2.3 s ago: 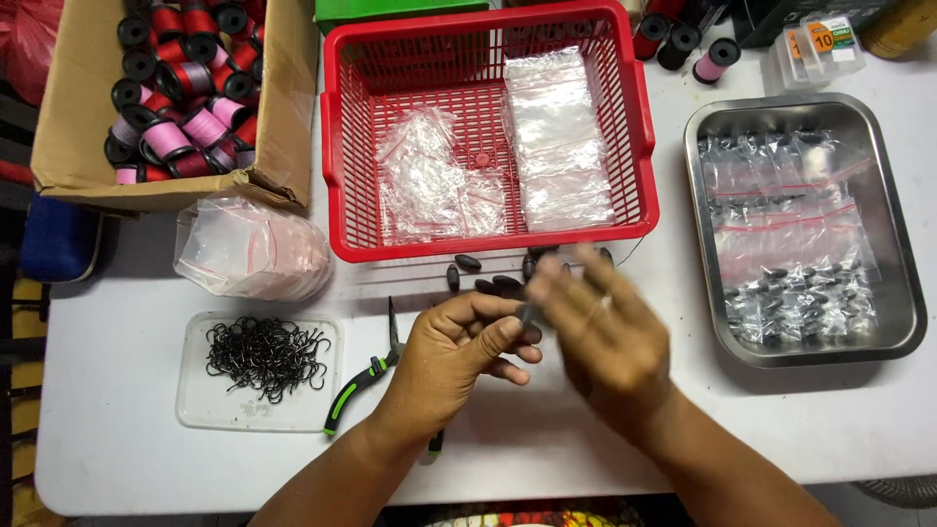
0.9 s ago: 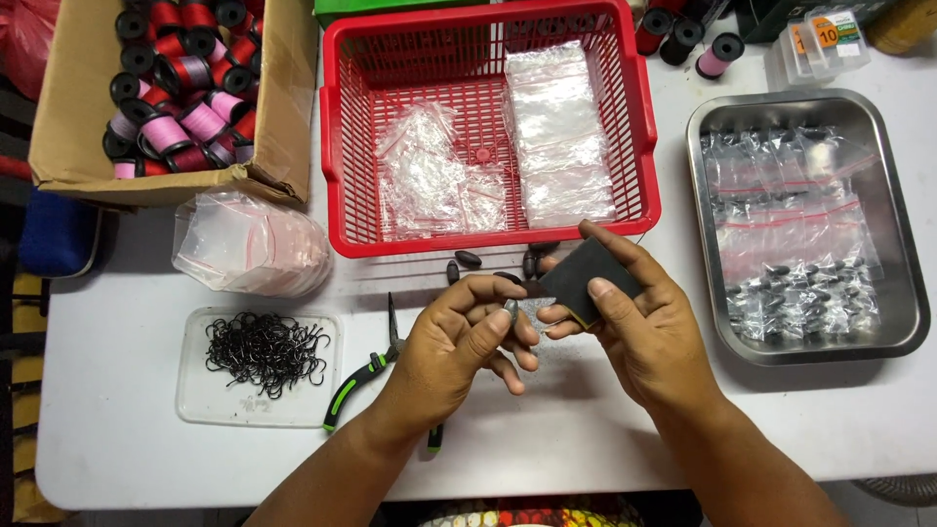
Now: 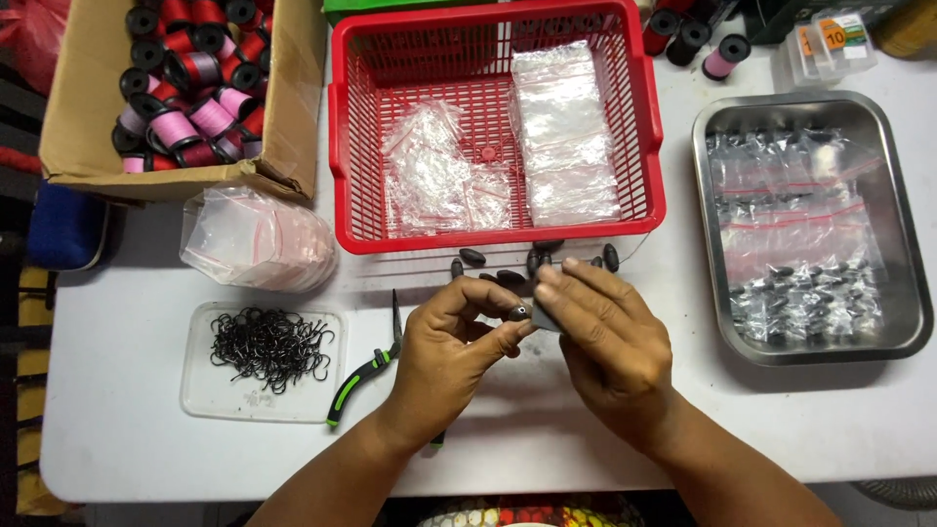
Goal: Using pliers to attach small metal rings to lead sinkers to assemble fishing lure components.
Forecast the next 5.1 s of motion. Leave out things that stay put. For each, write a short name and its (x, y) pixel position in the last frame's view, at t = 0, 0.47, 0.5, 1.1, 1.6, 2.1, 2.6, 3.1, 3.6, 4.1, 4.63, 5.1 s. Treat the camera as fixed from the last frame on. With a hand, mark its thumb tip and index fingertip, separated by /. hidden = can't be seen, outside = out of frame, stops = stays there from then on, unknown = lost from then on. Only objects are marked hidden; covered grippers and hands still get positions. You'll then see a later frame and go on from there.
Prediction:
dark gray sandpaper piece: (553, 309) (542, 322) (542, 322) (541, 316) (540, 336) (548, 322) (548, 318) (550, 322) (546, 317) (543, 310) (542, 326) (543, 323)
right hand: (558, 317)/(542, 290) (538, 338)/(526, 313) (534, 342)/(523, 318) (545, 339)/(523, 315) (532, 354)/(515, 331) (549, 337)/(527, 309) (545, 334)/(526, 314) (544, 335)/(524, 315) (545, 336)/(518, 316) (549, 324)/(523, 298) (554, 336)/(531, 306) (552, 342)/(527, 312)

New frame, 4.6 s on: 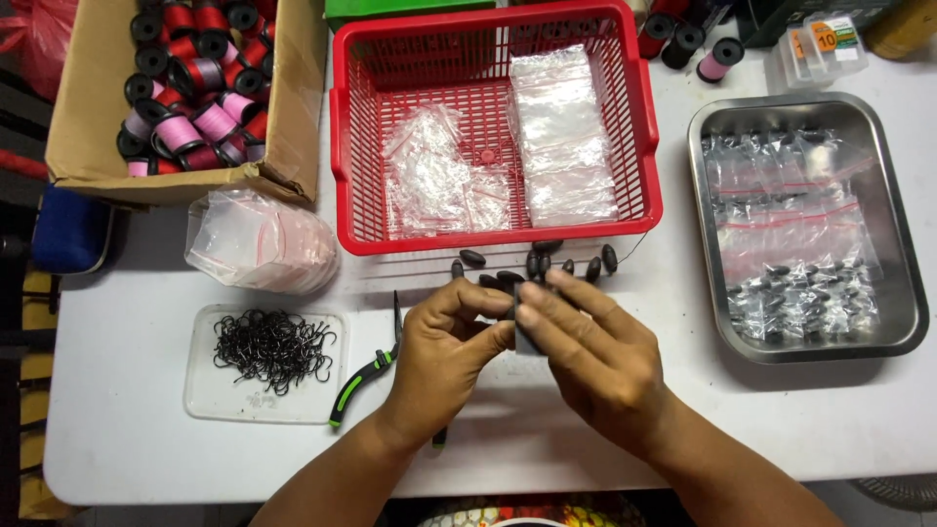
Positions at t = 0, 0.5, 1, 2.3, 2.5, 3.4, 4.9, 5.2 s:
dark gray sandpaper piece: (542, 322) (543, 320) (542, 301) (541, 334) (545, 328) (567, 297) (544, 317) (538, 328)
right hand: (553, 332)/(531, 303) (551, 338)/(526, 309) (562, 320)/(536, 293) (540, 355)/(527, 333) (556, 345)/(538, 317) (591, 320)/(564, 288) (562, 350)/(541, 322) (548, 358)/(529, 334)

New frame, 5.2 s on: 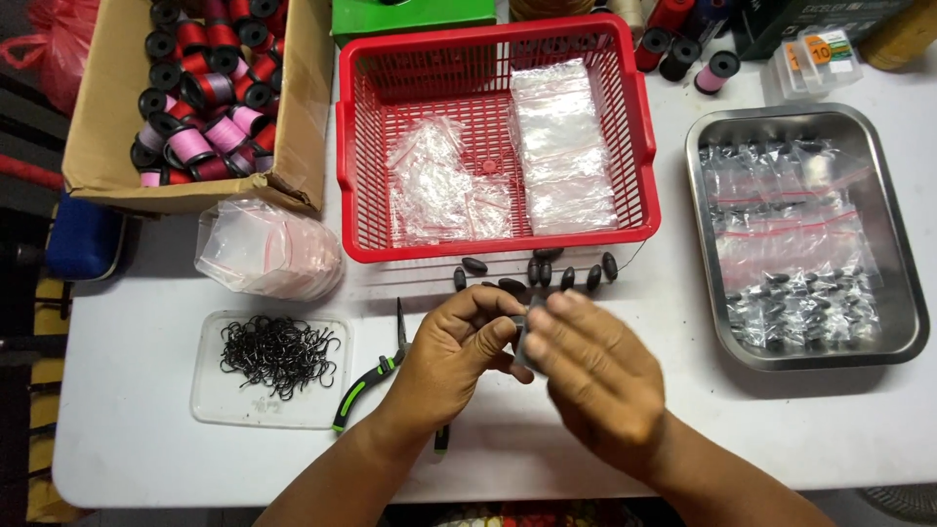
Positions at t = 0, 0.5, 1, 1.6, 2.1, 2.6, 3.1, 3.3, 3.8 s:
dark gray sandpaper piece: (537, 335) (529, 343) (527, 332) (550, 299) (548, 302) (530, 315) (546, 290) (550, 297) (538, 331)
left hand: (509, 325)/(521, 315) (507, 317)/(520, 322) (504, 313)/(520, 316) (494, 297)/(511, 315) (500, 300)/(514, 309) (505, 307)/(514, 305) (512, 308)/(520, 307) (517, 323)/(520, 310) (518, 333)/(519, 316)
right hand: (547, 365)/(528, 342) (535, 364)/(521, 346) (533, 358)/(516, 339) (562, 322)/(549, 296) (565, 322)/(548, 298) (543, 335)/(524, 312) (556, 306)/(534, 290) (575, 326)/(554, 300) (554, 367)/(532, 343)

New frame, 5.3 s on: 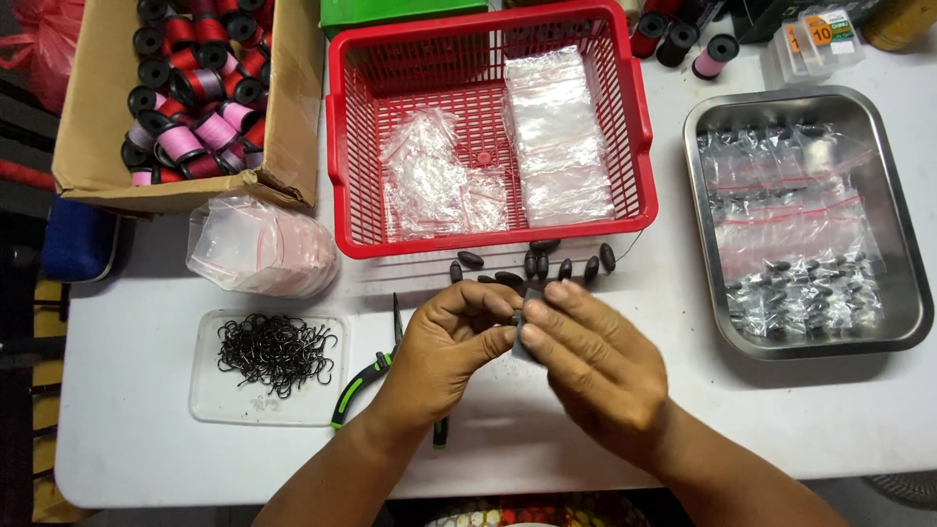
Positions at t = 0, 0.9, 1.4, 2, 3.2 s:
dark oval lead sinker: (515, 319) (497, 306) (502, 308) (507, 310) (494, 298)
dark gray sandpaper piece: (537, 324) (583, 275) (579, 279) (529, 306) (600, 266)
left hand: (515, 333)/(502, 314) (488, 303)/(502, 288) (493, 307)/(510, 292) (497, 310)/(510, 308) (489, 295)/(510, 282)
right hand: (547, 356)/(527, 330) (606, 291)/(582, 268) (601, 296)/(579, 272) (547, 331)/(522, 303) (605, 280)/(593, 240)

